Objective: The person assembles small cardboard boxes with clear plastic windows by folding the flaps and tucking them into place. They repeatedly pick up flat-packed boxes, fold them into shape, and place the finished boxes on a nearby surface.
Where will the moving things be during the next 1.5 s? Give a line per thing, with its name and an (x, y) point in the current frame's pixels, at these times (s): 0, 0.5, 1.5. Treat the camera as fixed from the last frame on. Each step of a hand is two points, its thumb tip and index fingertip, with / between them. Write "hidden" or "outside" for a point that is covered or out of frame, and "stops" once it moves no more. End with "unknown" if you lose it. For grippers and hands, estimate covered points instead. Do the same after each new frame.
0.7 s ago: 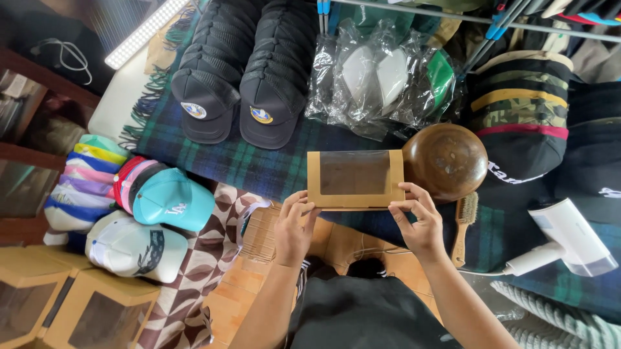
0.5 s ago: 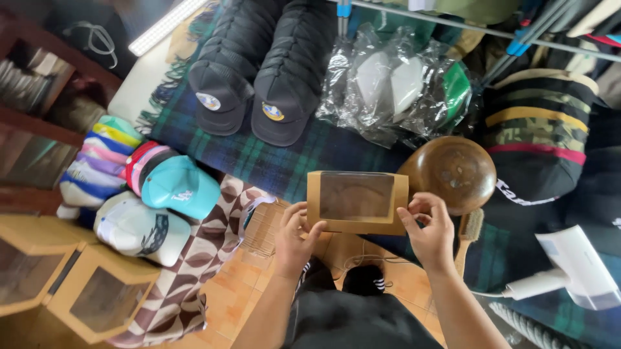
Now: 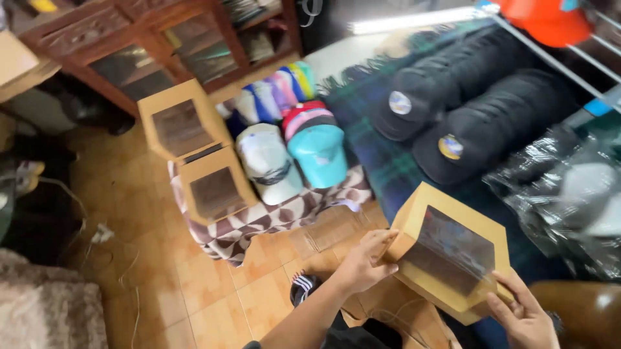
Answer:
brown cardboard box with clear window: (449, 251) (217, 180) (199, 173)
left hand: (396, 267)/(397, 232) (197, 219)/(186, 204) (151, 135)/(148, 140)
right hand: (489, 298)/(492, 274) (241, 211)/(241, 199) (220, 201)/(230, 183)

